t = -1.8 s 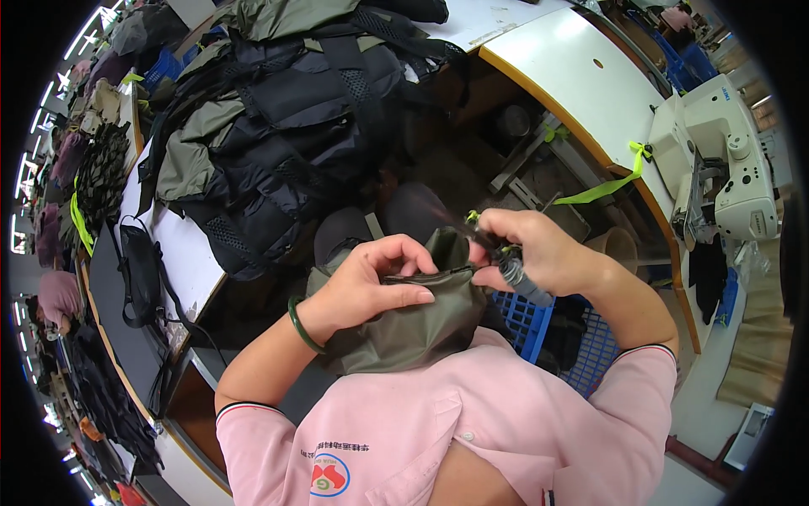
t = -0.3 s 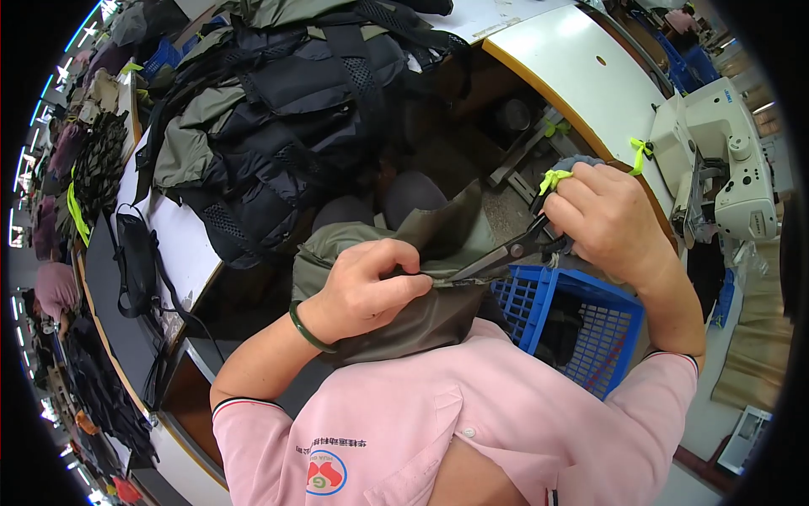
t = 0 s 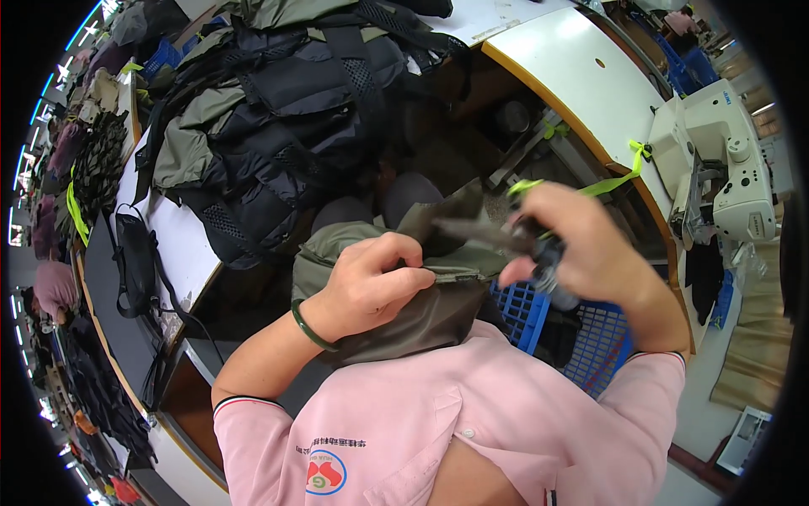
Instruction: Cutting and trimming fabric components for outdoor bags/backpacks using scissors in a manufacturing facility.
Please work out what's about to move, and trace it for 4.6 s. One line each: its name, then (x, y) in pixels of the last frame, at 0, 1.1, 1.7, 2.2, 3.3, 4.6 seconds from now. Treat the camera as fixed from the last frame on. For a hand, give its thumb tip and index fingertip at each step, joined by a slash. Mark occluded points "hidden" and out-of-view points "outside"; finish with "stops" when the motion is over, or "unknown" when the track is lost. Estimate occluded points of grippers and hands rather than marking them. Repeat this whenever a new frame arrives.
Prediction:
large scissors with neon-wrapped handle: (521, 243) (564, 229) (524, 264) (535, 229) (531, 239) (504, 274)
olive green fabric piece: (404, 301) (434, 256) (430, 247) (426, 267) (427, 271) (419, 291)
left hand: (412, 287)/(426, 282) (374, 198)/(374, 189) (419, 246)/(407, 252) (430, 262)/(413, 267) (440, 278)/(420, 282) (394, 272)/(397, 257)
right hand: (509, 270)/(526, 226) (548, 259)/(554, 228) (519, 272)/(515, 249) (575, 224)/(581, 206) (570, 227)/(577, 210) (521, 279)/(516, 261)

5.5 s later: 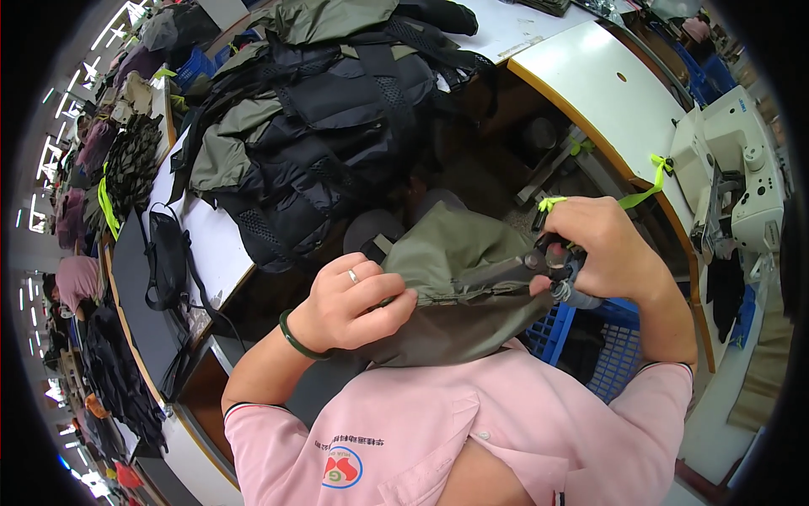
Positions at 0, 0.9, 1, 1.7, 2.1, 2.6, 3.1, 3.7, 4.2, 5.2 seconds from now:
large scissors with neon-wrapped handle: (536, 262) (513, 251) (513, 245) (511, 253) (514, 251) (529, 242) (528, 242) (524, 254) (522, 260) (523, 267)
olive green fabric piece: (449, 291) (444, 295) (445, 295) (451, 298) (451, 297) (451, 296) (445, 308) (446, 312) stops
left hand: (403, 295)/(412, 297) (416, 279)/(417, 276) (416, 280)/(418, 276) (417, 282)/(422, 279) (418, 281)/(423, 277) (419, 279)/(426, 271) (433, 276)/(442, 270) (441, 287)/(451, 276) (442, 291)/(452, 280) (435, 294)/(449, 278)
right hand: (537, 275)/(552, 245) (528, 245)/(528, 224) (538, 235)/(539, 216) (540, 233)/(544, 224) (535, 236)/(544, 225) (514, 280)/(528, 240) (556, 236)/(559, 216) (558, 244)/(560, 227) (553, 250)/(560, 237) (557, 266)/(559, 251)

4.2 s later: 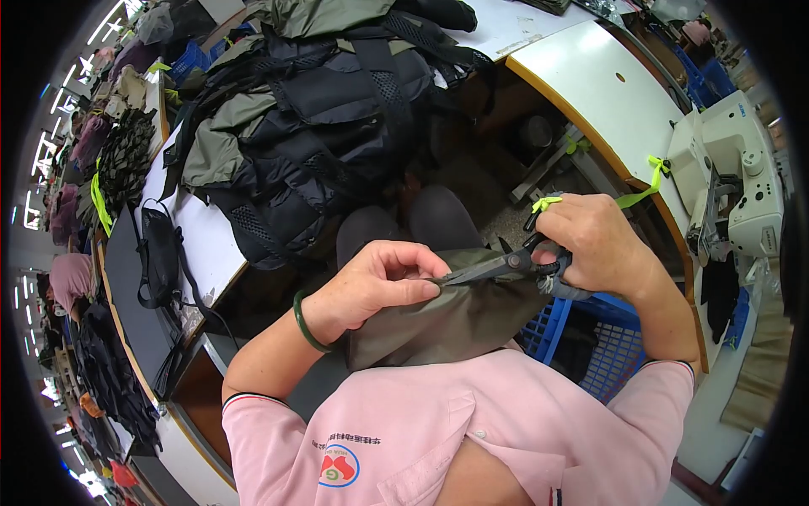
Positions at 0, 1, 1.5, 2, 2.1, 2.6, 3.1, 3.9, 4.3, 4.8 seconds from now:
large scissors with neon-wrapped handle: (520, 261) (520, 268) (520, 269) (511, 254) (477, 273) (506, 255) (510, 239) (498, 229) (523, 211) (516, 261)
olive green fabric piece: (442, 314) (445, 317) (445, 318) (442, 327) (439, 335) (445, 303) (434, 303) (436, 313) (441, 310) (448, 311)
left hand: (438, 292)/(448, 280) (431, 294)/(445, 278) (431, 297)/(446, 283) (447, 305)/(448, 292) (446, 310)/(442, 295) (424, 313)/(435, 312) (415, 296)/(408, 279) (432, 287)/(430, 268) (433, 285)/(420, 268) (420, 297)/(414, 303)
right hand: (551, 251)/(558, 238) (554, 267)/(556, 252) (548, 266)/(557, 254) (485, 301)/(493, 261) (470, 311)/(474, 274) (482, 299)/(486, 267) (486, 278)/(493, 256) (475, 272)/(481, 243) (488, 244)/(501, 224) (532, 265)/(540, 235)

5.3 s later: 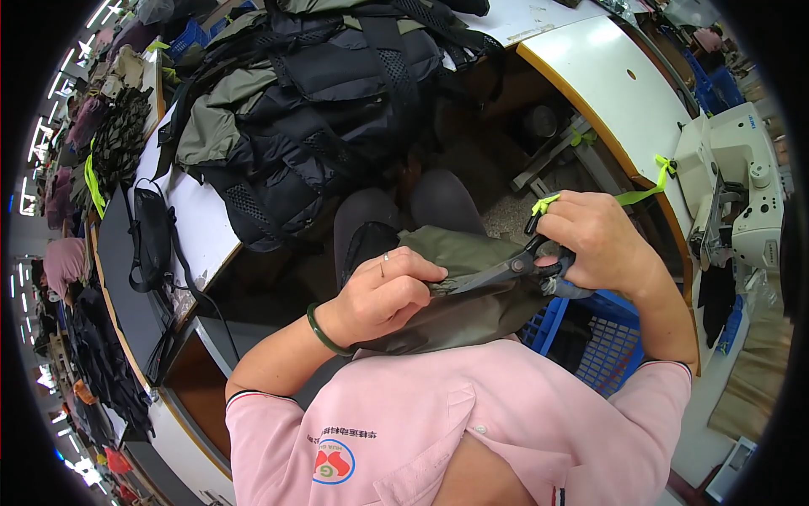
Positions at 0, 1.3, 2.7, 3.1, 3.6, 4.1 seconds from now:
large scissors with neon-wrapped handle: (523, 262) (520, 257) (522, 250) (528, 238) (519, 245) (533, 232)
left hand: (425, 294)/(420, 300) (435, 291)/(423, 295) (450, 281)/(451, 257) (452, 285)/(454, 264) (449, 281)/(445, 258) (449, 287)/(436, 267)
right hand: (547, 261)/(556, 237) (549, 229)/(558, 227) (557, 240)/(560, 229) (551, 240)/(559, 229) (554, 234)/(555, 223) (527, 246)/(542, 228)

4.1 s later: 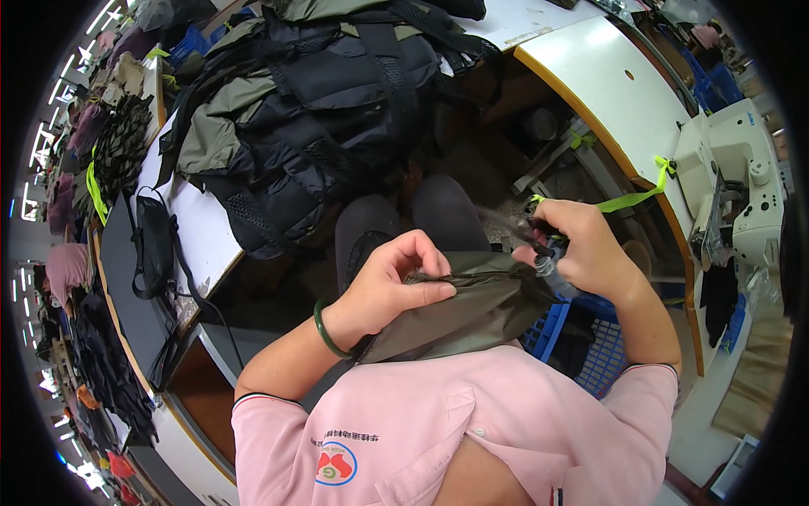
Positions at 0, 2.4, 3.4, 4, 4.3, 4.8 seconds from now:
large scissors with neon-wrapped handle: (533, 238) hidden (545, 137) (485, 115) (607, 43) (503, 99)
olive green fabric piece: (455, 312) (617, 412) hidden hidden hidden hidden
olive green fabric piece: (326, 6) (326, 6) (341, 10) (455, 227) (464, 219) (354, 217)
left hand: (450, 293)/(437, 274) (291, 61)/(282, 73) (297, 35)/(288, 35) (395, 211)/(390, 192) (350, 165)/(380, 135) (123, 189)/(131, 153)

